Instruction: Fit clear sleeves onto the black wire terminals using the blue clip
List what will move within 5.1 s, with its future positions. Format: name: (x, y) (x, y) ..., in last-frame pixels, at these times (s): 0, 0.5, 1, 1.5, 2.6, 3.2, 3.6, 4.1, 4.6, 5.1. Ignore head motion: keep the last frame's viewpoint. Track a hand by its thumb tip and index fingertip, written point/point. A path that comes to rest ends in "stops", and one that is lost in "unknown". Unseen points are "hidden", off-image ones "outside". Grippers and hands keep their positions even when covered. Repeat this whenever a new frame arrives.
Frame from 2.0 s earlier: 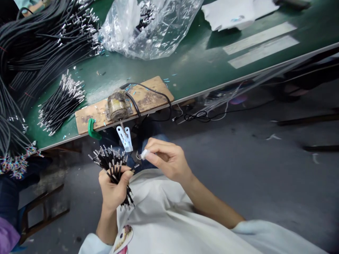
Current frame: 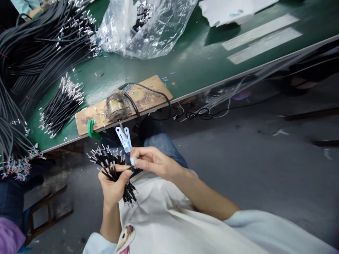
bundle of short black wires: (113, 171) (101, 165) (106, 163) (118, 173) (123, 175) (120, 172) (110, 169) (103, 167) (106, 171) (120, 170)
left hand: (130, 169)/(132, 169) (121, 162)/(120, 160) (125, 159)/(124, 157) (133, 169)/(139, 174) (131, 165)/(136, 179) (134, 165)/(136, 168) (129, 165)/(128, 162) (126, 158)/(119, 159) (126, 161)/(124, 158) (131, 170)/(134, 163)
right hand: (133, 163)/(136, 167) (119, 126)/(124, 139) (129, 119)/(131, 140) (132, 167)/(133, 169) (133, 159)/(135, 163) (136, 156)/(138, 162) (131, 150)/(137, 155) (126, 122)/(116, 141) (136, 133)/(133, 137) (122, 172)/(128, 179)

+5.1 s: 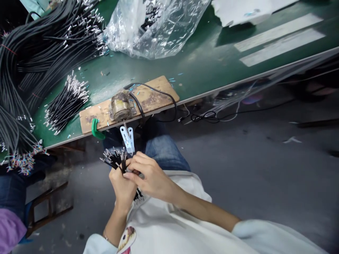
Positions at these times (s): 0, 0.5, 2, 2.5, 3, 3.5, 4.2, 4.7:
bundle of short black wires: (121, 169) (124, 174) (118, 171) (119, 172) (121, 174) (122, 176) (109, 168) (104, 163)
left hand: (132, 169)/(136, 162) (135, 167)/(135, 169) (132, 163)/(131, 163) (132, 164)/(133, 165) (132, 162)/(134, 168) (133, 162)/(134, 169) (130, 167)/(127, 166) (127, 157)/(123, 157)
right hand: (123, 171)/(129, 178) (137, 158)/(137, 170) (139, 151)/(139, 155) (137, 153)/(137, 160) (133, 156)/(134, 162) (133, 158)/(132, 159) (132, 136)/(139, 148) (127, 125)/(123, 142)

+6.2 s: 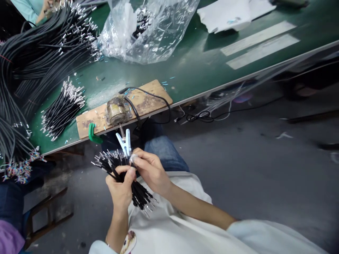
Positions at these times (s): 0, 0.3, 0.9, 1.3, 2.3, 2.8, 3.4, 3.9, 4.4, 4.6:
bundle of short black wires: (122, 176) (121, 177) (121, 177) (123, 178) (100, 170) (104, 166) (121, 175) (121, 178) (117, 177) (121, 178)
left hand: (131, 167)/(135, 173) (132, 167)/(136, 174) (133, 169)/(138, 177) (135, 169)/(137, 178) (124, 165)/(121, 163) (127, 163)/(124, 162) (134, 172)/(137, 176) (134, 171)/(132, 171) (132, 170)/(132, 169) (131, 168)/(134, 175)
right hand: (133, 158)/(135, 165) (134, 157)/(133, 161) (134, 164)/(135, 164) (135, 158)/(140, 167) (125, 131)/(121, 147) (139, 129)/(132, 140) (130, 162)/(133, 169) (133, 157)/(135, 169) (132, 158)/(137, 168) (134, 158)/(134, 168)

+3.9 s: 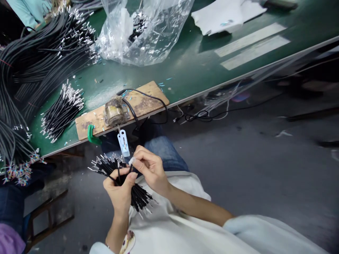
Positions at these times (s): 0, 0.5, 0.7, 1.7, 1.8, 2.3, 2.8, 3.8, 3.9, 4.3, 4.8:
bundle of short black wires: (120, 179) (117, 178) (120, 179) (123, 179) (124, 179) (112, 171) (106, 166) (121, 178) (121, 178) (123, 178) (126, 178)
left hand: (133, 171)/(132, 172) (132, 170)/(131, 170) (130, 169)/(133, 175) (135, 169)/(134, 181) (132, 168)/(135, 180) (132, 168)/(129, 168) (125, 161)/(123, 162) (132, 171)/(133, 170) (132, 171)/(133, 172) (128, 165)/(133, 174) (134, 166)/(136, 179)
right hand: (132, 157)/(134, 169) (131, 159)/(135, 169) (132, 158)/(133, 169) (132, 158)/(136, 166) (135, 160)/(133, 167) (130, 161)/(136, 162) (121, 132)/(119, 149) (126, 165)/(132, 168) (126, 165)/(134, 168) (133, 162)/(131, 166) (132, 158)/(138, 166)

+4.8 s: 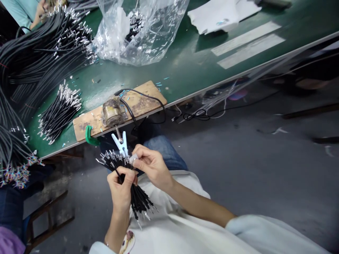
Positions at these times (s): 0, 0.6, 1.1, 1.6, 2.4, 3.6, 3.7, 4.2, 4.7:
bundle of short black wires: (124, 179) (115, 173) (100, 174) (104, 171) (117, 178) (116, 174) (113, 172) (98, 173) (100, 170)
left hand: (132, 167)/(135, 180) (130, 167)/(129, 167) (121, 166)/(120, 167) (124, 164)/(123, 164) (129, 168)/(130, 169) (131, 167)/(131, 166) (132, 167)/(131, 165) (122, 166)/(119, 165) (124, 164)/(124, 164)
right hand: (129, 159)/(136, 166) (132, 159)/(135, 165) (121, 133)/(113, 144) (135, 134)/(128, 140) (130, 157)/(133, 167) (129, 157)/(133, 162) (131, 157)/(131, 161) (121, 133)/(116, 150) (131, 129)/(121, 140)

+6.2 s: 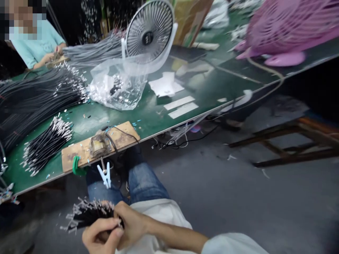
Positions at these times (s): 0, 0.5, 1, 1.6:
bundle of short black wires: (94, 216) (114, 191) (152, 143) (152, 94)

